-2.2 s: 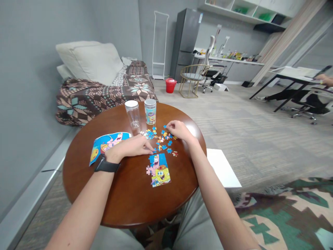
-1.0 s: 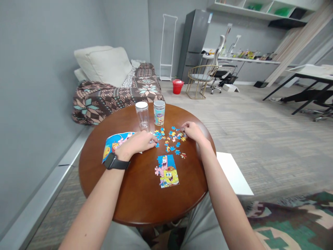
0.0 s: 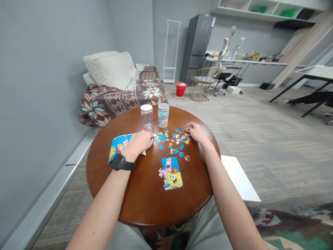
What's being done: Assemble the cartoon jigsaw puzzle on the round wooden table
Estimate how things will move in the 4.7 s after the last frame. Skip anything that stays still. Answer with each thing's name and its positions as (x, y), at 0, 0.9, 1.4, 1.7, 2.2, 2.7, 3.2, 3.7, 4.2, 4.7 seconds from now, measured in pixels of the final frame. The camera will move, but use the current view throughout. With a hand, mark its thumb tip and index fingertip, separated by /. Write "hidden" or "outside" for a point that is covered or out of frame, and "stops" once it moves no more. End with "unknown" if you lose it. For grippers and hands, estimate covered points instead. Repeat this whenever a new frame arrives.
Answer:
left hand: (152, 138)/(149, 141) (155, 146)/(155, 139) (156, 143)/(156, 141) (154, 142)/(155, 141) (154, 142)/(152, 143) (154, 144)/(155, 142) (156, 144)/(154, 142) (152, 145)/(154, 144) (155, 144)/(154, 143) (154, 143)/(152, 140)
right hand: (190, 131)/(185, 128) (176, 138)/(172, 134) (176, 141)/(172, 135) (178, 139)/(173, 135) (177, 139)/(172, 137) (179, 141)/(172, 138) stops

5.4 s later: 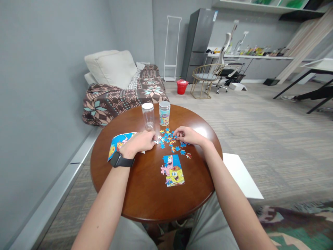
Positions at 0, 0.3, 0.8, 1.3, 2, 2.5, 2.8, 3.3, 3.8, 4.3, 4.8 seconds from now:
left hand: (154, 142)/(155, 142) (154, 142)/(154, 142) (156, 141)/(154, 143) (155, 142)/(155, 142) (156, 142)/(154, 145) (157, 143)/(156, 143) (157, 143)/(156, 143) (158, 135)/(156, 136) (162, 133)/(161, 131) (163, 132)/(162, 133) (164, 137)/(160, 132)

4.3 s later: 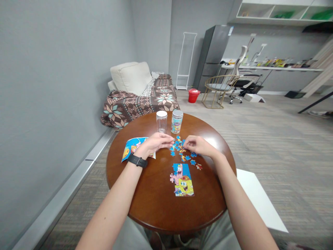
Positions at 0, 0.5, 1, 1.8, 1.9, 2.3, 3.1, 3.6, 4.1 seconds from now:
left hand: (175, 140)/(174, 140) (175, 144)/(172, 139) (174, 147)/(173, 140) (173, 145)/(171, 139) (173, 144)/(171, 139) (173, 143)/(171, 140) (173, 147)/(169, 139) stops
right hand: (185, 147)/(184, 148) (185, 145)/(185, 145) (188, 146)/(185, 147) (188, 145)/(185, 145) (188, 145)/(185, 145) (186, 146)/(185, 146) (189, 144)/(182, 142) (192, 145)/(183, 144) (192, 147)/(183, 145)

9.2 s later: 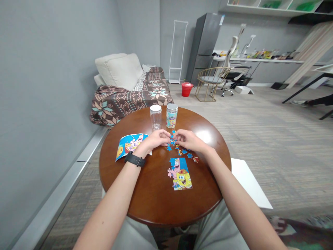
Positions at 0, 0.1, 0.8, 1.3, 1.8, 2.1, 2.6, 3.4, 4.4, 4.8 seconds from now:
left hand: (172, 142)/(170, 138) (172, 142)/(170, 138) (174, 141)/(170, 138) (174, 141)/(171, 141) (173, 142)/(170, 139) (172, 144)/(171, 139) (173, 143)/(171, 139) (174, 146)/(172, 145) stops

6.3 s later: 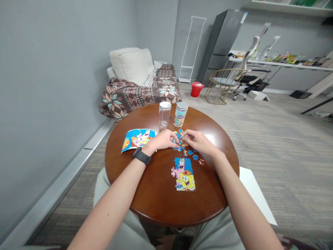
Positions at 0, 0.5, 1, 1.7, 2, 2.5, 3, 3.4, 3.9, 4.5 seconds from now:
blue patterned jigsaw piece: hidden hidden hidden hidden (184, 138) (183, 136) (185, 136) (190, 131) stops
right hand: (183, 139)/(182, 140) (183, 140)/(182, 140) (183, 138)/(183, 141) (185, 140)/(182, 140) (188, 142)/(183, 140) (189, 138)/(183, 139) (189, 139)/(185, 139) (193, 132)/(186, 133) (194, 131)/(189, 131) (196, 134)/(190, 131)

